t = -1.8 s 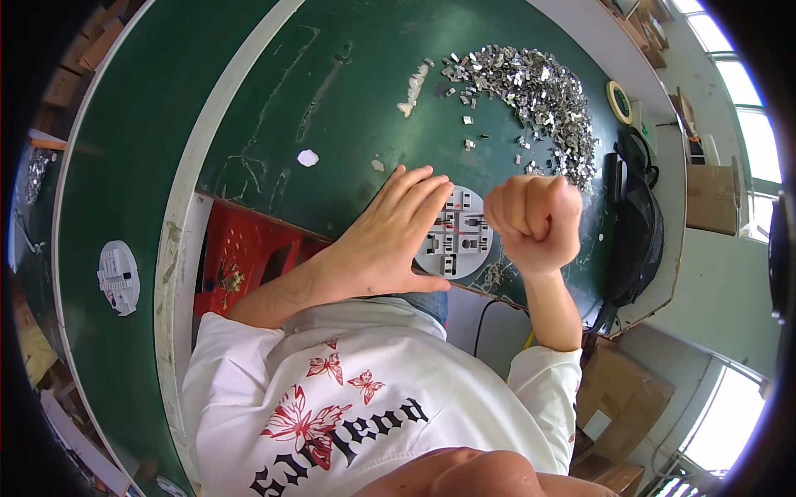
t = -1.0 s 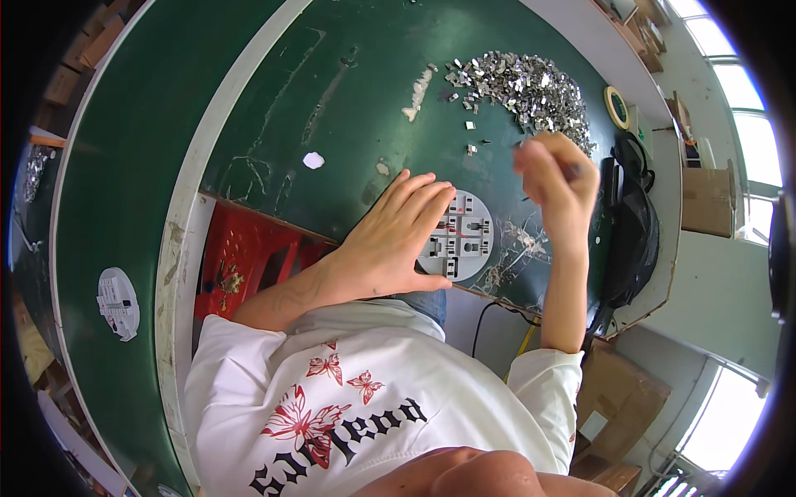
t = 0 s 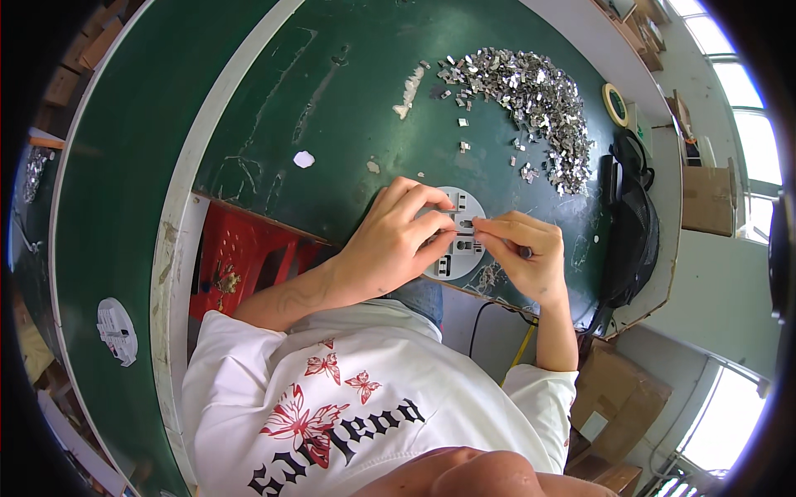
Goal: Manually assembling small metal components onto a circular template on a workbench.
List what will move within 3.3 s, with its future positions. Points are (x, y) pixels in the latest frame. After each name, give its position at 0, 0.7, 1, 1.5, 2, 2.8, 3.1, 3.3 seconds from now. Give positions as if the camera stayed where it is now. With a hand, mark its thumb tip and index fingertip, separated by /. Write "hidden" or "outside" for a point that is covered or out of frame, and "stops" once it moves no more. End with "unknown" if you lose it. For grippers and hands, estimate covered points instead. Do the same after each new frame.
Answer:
round grey plastic socket plate: (445, 232) (445, 232) (445, 232) (445, 232) (445, 232) (447, 236) (422, 201) (279, 87)
small screwdriver: (522, 251) (503, 264) (485, 260) (456, 241) (522, 243) (527, 234) (551, 206) (563, 186)
small metal clip: (473, 231) (459, 234) (450, 233) (441, 222) hidden hidden hidden hidden
left hand: (444, 238)/(448, 230) (442, 237)/(445, 229) (434, 236)/(437, 229) (431, 231)/(427, 226) (444, 275)/(450, 187) (442, 277)/(454, 184) (411, 238)/(409, 130) (296, 121)/(239, 48)
right hand: (479, 236)/(477, 226) (471, 240)/(470, 233) (470, 240)/(464, 232) (461, 237)/(454, 227) (512, 224)/(517, 262) (558, 213)/(544, 251) (587, 177)/(569, 214) (600, 154)/(580, 187)

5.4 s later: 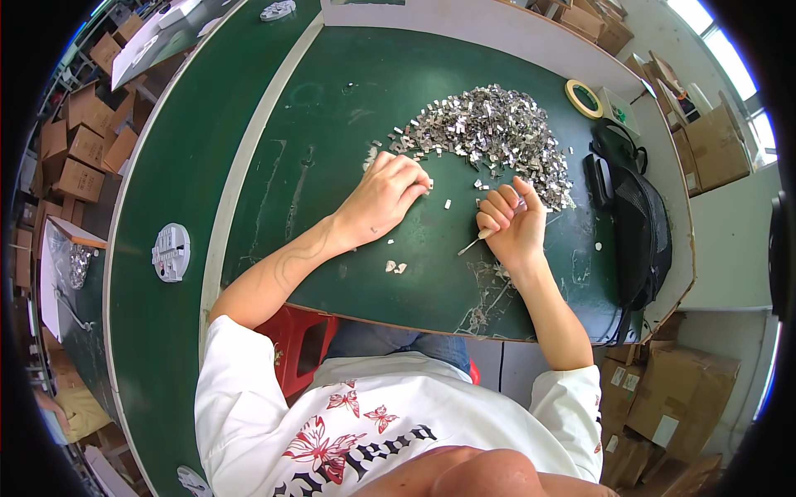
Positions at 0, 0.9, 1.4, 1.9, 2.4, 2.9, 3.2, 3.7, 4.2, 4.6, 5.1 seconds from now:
small screwdriver: hidden hidden (499, 221) (523, 203) (526, 201) (506, 210) (506, 200) (504, 200) (509, 198) (505, 200) (504, 208)
left hand: (421, 190)/(422, 184) (418, 202)/(429, 197) (394, 177)/(397, 169) (427, 185)/(432, 173) (472, 184)/(477, 179) (448, 188)/(454, 181) (414, 165)/(429, 158) (438, 168)/(455, 166) (451, 168)/(454, 163) stops

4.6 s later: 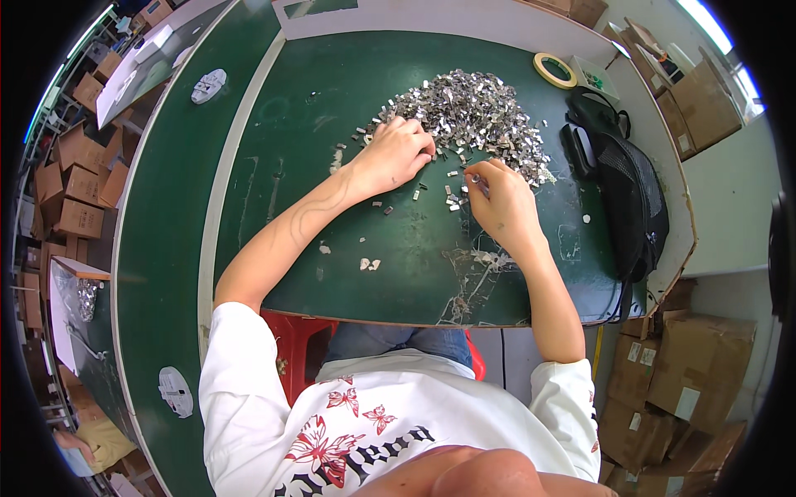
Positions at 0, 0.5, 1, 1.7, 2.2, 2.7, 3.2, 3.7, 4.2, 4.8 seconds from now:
round grey plastic socket plate: (209, 86) (209, 86) (209, 86) (209, 86) (209, 86) (209, 86) (209, 86) (187, 133) (276, 201) (381, 286)
small screwdriver: (479, 183) (479, 192) (475, 200) (471, 206) (475, 201) (466, 206) (485, 197) (491, 191) (429, 200) (485, 236)
small metal clip: hidden hidden hidden hidden hidden hidden (448, 187) (446, 179) (443, 210) (438, 246)
left hand: (426, 157)/(425, 151) (424, 157)/(423, 151) (430, 175)/(429, 169) (427, 214)/(429, 205) (434, 207)/(431, 202) (424, 218)/(421, 212) (297, 177)/(290, 160) (200, 139)/(194, 134) (310, 222)/(301, 216) (388, 311)/(387, 285)
right hand: (472, 179)/(471, 176) (472, 194)/(467, 188) (462, 208)/(459, 199) (459, 214)/(459, 205) (447, 211)/(448, 203) (445, 212)/(441, 202) (455, 192)/(452, 188) (454, 187)/(452, 182) (415, 207)/(412, 196) (446, 246)/(439, 237)

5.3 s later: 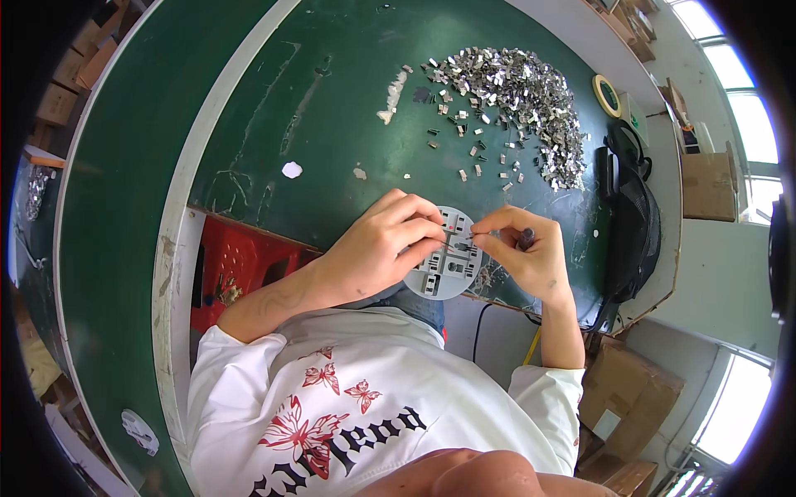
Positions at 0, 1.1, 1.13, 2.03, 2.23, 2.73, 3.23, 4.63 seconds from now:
small screwdriver: (524, 240) (491, 255) (490, 256) (550, 241) (513, 232) (500, 224) (513, 185) (500, 267)
small metal clip: (471, 235) (449, 237) (449, 237) hidden hidden hidden hidden hidden
small metal clip: hidden hidden hidden hidden (460, 173) (460, 173) (476, 170) (455, 237)
left hand: (435, 250)/(441, 239) (432, 244)/(438, 234) (431, 243)/(438, 234) (432, 295)/(446, 209) (433, 301)/(444, 205) (434, 298)/(448, 203) (436, 287)/(438, 195) (441, 242)/(443, 235)
right hand: (482, 242)/(478, 234) (464, 245)/(461, 240) (463, 246)/(460, 240) (528, 208)/(522, 248) (554, 190)/(533, 248) (499, 190)/(502, 249) (489, 170)/(486, 168) (461, 248)/(465, 244)

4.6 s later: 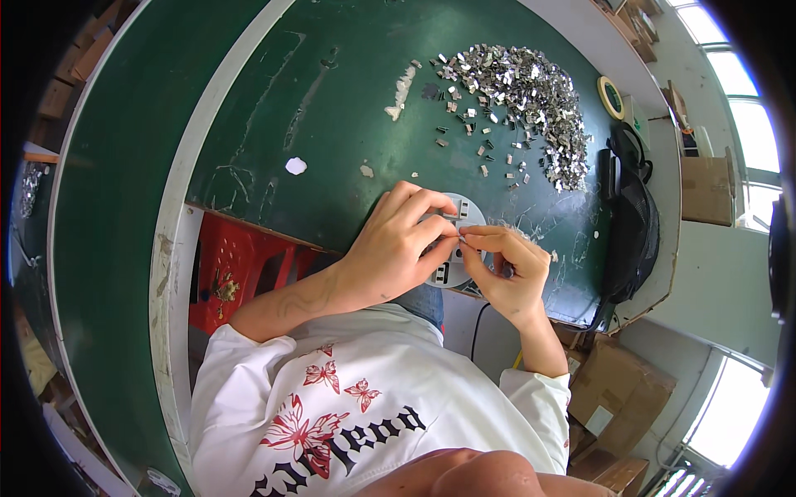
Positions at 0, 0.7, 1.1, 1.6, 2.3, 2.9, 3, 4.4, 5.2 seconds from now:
round grey plastic socket plate: (445, 240) (445, 240) (445, 240) (445, 240) (447, 250) (105, 119) stops
round grey plastic socket plate: hidden hidden hidden hidden hidden outside outside outside (446, 241)
small screwdriver: (505, 267) (488, 255) (486, 237) (510, 250) (549, 242) (570, 220) (570, 218) (554, 164) (531, 240)
small metal clip: (460, 236) (446, 233) (441, 228) hidden hidden hidden hidden hidden hidden
left hand: (446, 240)/(449, 234) (430, 238)/(432, 229) (428, 239)/(431, 219) (441, 284)/(453, 192) (437, 284)/(457, 189) (208, 48)/(150, 40) (214, 39)/(161, 29) outside (438, 245)/(451, 233)
right hand: (466, 247)/(471, 243) (459, 239)/(458, 232) (459, 231)/(457, 228) (523, 230)/(512, 270) (571, 220)/(547, 257) (581, 186)/(571, 223) (578, 186)/(569, 223) (513, 153)/(513, 140) (485, 237)/(482, 227)

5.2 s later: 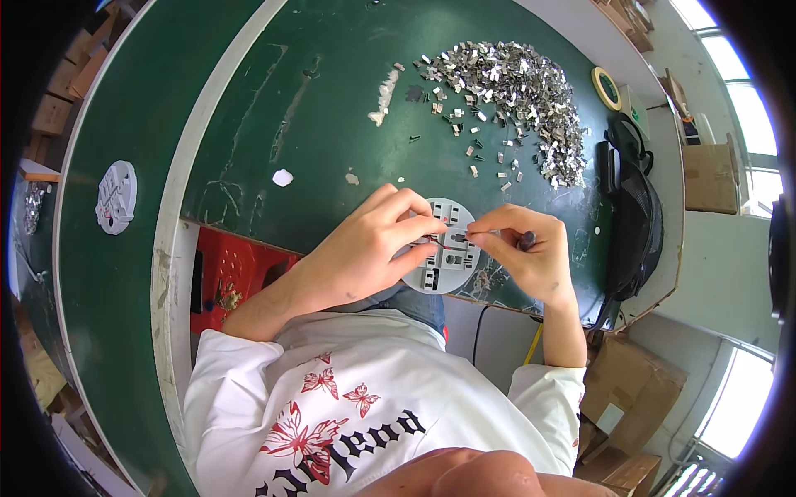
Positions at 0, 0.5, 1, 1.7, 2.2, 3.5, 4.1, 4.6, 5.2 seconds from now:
small screwdriver: (525, 241) (509, 244) (484, 250) (469, 244) (503, 229) (473, 152) (515, 261) (499, 268) (497, 274)
small metal clip: (466, 234) (450, 238) (444, 234) (433, 232) hidden hidden hidden hidden hidden
small metal clip: (414, 138) (414, 138) (414, 138) (414, 138) (414, 138) (429, 144) (461, 239) (458, 248) (452, 246)
left hand: (429, 250)/(441, 238) (433, 250)/(439, 237) (425, 241)/(429, 231) (416, 246)/(422, 230) (430, 291)/(438, 203) (431, 286)/(433, 202) (439, 252)/(441, 241) unknown
right hand: (477, 240)/(473, 230) (463, 242)/(458, 236) (456, 239)/(460, 233) (456, 237)/(461, 242) (540, 184)/(523, 248) (437, 150)/(437, 139) (471, 246)/(477, 243) (466, 254)/(469, 255) (461, 251)/(464, 243)

